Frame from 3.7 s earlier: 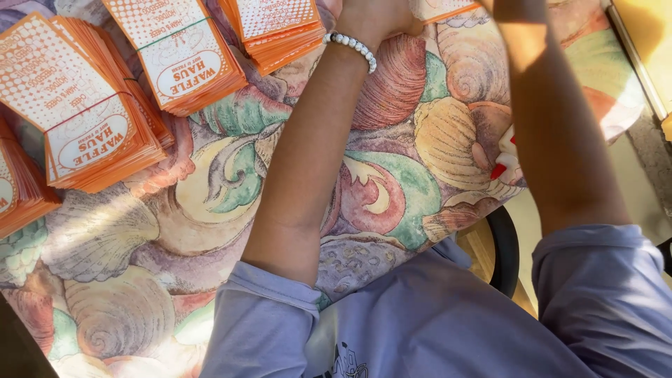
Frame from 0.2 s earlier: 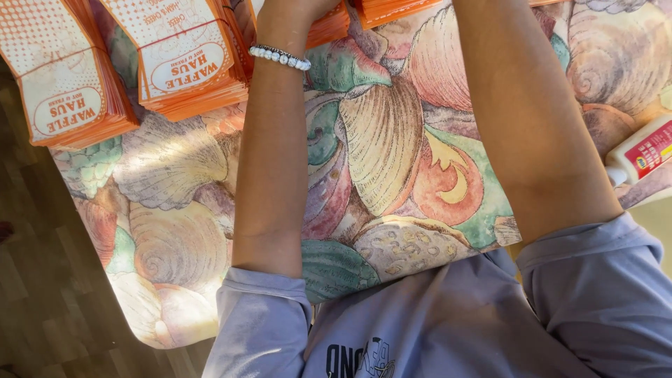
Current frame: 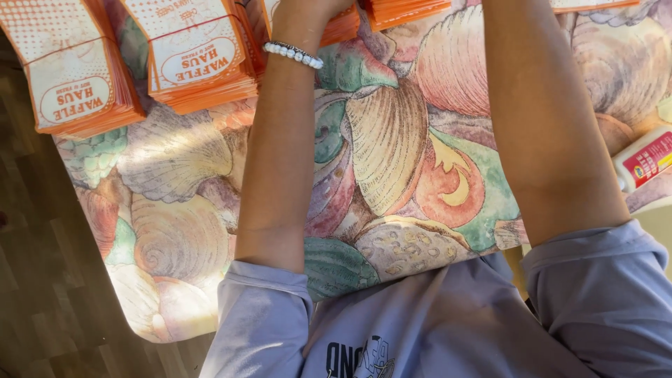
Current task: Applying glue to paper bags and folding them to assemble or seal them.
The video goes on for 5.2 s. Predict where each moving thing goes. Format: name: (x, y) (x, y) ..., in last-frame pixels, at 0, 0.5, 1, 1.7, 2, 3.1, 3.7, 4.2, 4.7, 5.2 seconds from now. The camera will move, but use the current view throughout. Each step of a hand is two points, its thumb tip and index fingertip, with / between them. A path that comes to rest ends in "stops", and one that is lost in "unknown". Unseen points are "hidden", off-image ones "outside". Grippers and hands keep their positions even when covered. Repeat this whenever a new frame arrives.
white glue bottle with red nozzle: (646, 159) (646, 159) (646, 159) (646, 159) (646, 159) (646, 159) (646, 159) (641, 143) outside (608, 170)
small stack of orange and white paper bags: hidden hidden (461, 52) (468, 74) (522, 94) (570, 130) stops
orange and white Waffle Haus paper bag: hidden hidden hidden hidden hidden (542, 108) (482, 119) (482, 119) (486, 126) (481, 130)

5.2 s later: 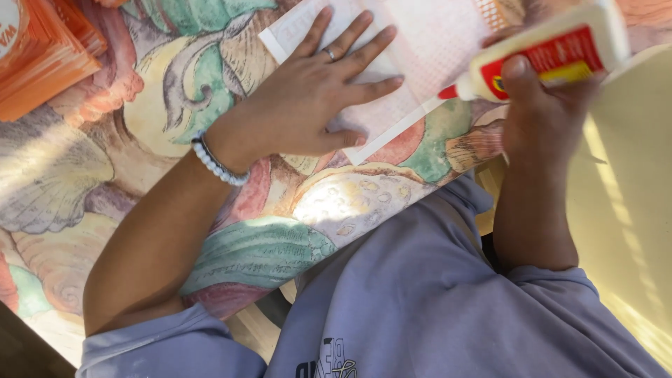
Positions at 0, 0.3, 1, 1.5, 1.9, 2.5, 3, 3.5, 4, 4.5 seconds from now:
white glue bottle with red nozzle: (546, 59) (529, 134) (434, 163) (449, 146) (432, 160) (489, 116) (492, 118) (473, 128) (448, 146) (446, 141)
orange and white Waffle Haus paper bag: (388, 53) (390, 56) (383, 57) (391, 60) (393, 63) (391, 65) stops
left hand: (371, 136)/(403, 79) (350, 149)/(396, 90) (347, 150)/(395, 90) (351, 147)/(394, 90) (354, 150)/(393, 90) (350, 147)/(393, 87) (351, 148)/(394, 87) (349, 150)/(391, 87) stops
right hand: (510, 60)/(524, 36) (493, 129)/(512, 115) (402, 153)/(426, 132) (424, 130)/(456, 117) (403, 149)/(424, 130) (468, 97)/(503, 96) (475, 101)/(524, 102) (456, 105)/(490, 98) (432, 126)/(469, 113) (428, 124)/(454, 110)

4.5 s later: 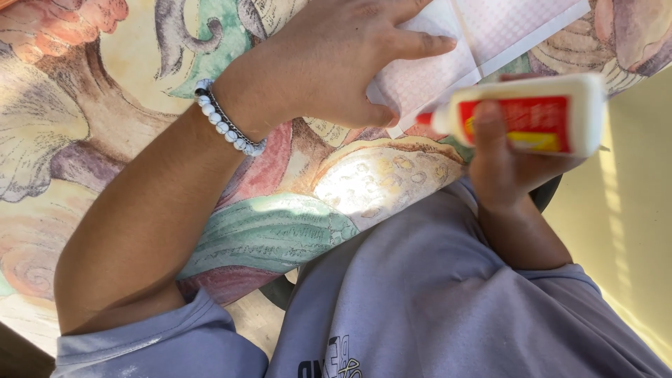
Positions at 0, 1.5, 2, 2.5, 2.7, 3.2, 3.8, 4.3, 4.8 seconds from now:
white glue bottle with red nozzle: (521, 119) outside outside (626, 54) (561, 79) (539, 79) (537, 76) (452, 146) (427, 162)
orange and white Waffle Haus paper bag: (460, 23) (401, 45) (356, 44) (347, 37) (347, 39) (346, 39) (343, 36) (347, 50) (350, 46)
left hand: (393, 122)/(447, 43) (391, 121)/(441, 109) (395, 129)/(397, 56) (398, 111)/(417, 33) (383, 108)/(402, 46) (350, 145)/(382, 78) (343, 144)/(374, 80) (342, 144)/(371, 84) (337, 142)/(368, 83)
right hand: (494, 96)/(528, 82) outside outside (600, 37)/outside (530, 63)/(619, 24) (508, 63)/(611, 15) (500, 59)/(556, 67) (412, 141)/(430, 115) (389, 151)/(410, 125)

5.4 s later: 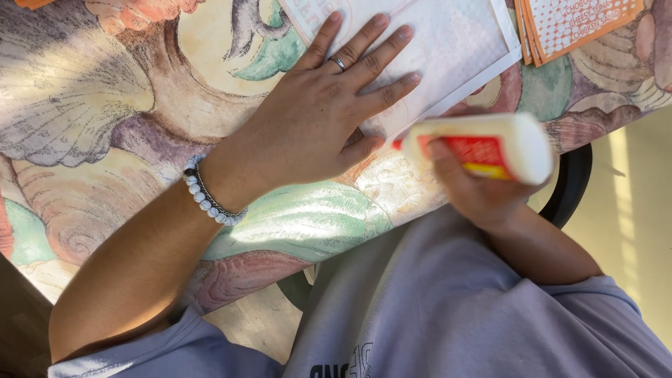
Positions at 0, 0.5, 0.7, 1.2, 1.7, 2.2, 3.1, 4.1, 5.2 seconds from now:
white glue bottle with red nozzle: (478, 148) (515, 125) (585, 88) (582, 88) (614, 61) (619, 60) hidden outside outside
orange and white Waffle Haus paper bag: (404, 42) (404, 39) (404, 38) (403, 36) (399, 34) (398, 34) (390, 21) (399, 55) (323, 106)
left hand: (380, 134)/(418, 80) (378, 136)/(418, 78) (379, 135)/(420, 77) (380, 133)/(420, 77) (379, 134)/(420, 77) (383, 133)/(420, 74) (380, 132)/(408, 88) (378, 143)/(427, 134) outside/(347, 36)
right hand: (439, 135)/(461, 116) (480, 112)/(508, 93) (547, 71)/(636, 45) (543, 73)/(625, 49) (583, 44)/(655, 26) (591, 43)/(659, 30) unknown

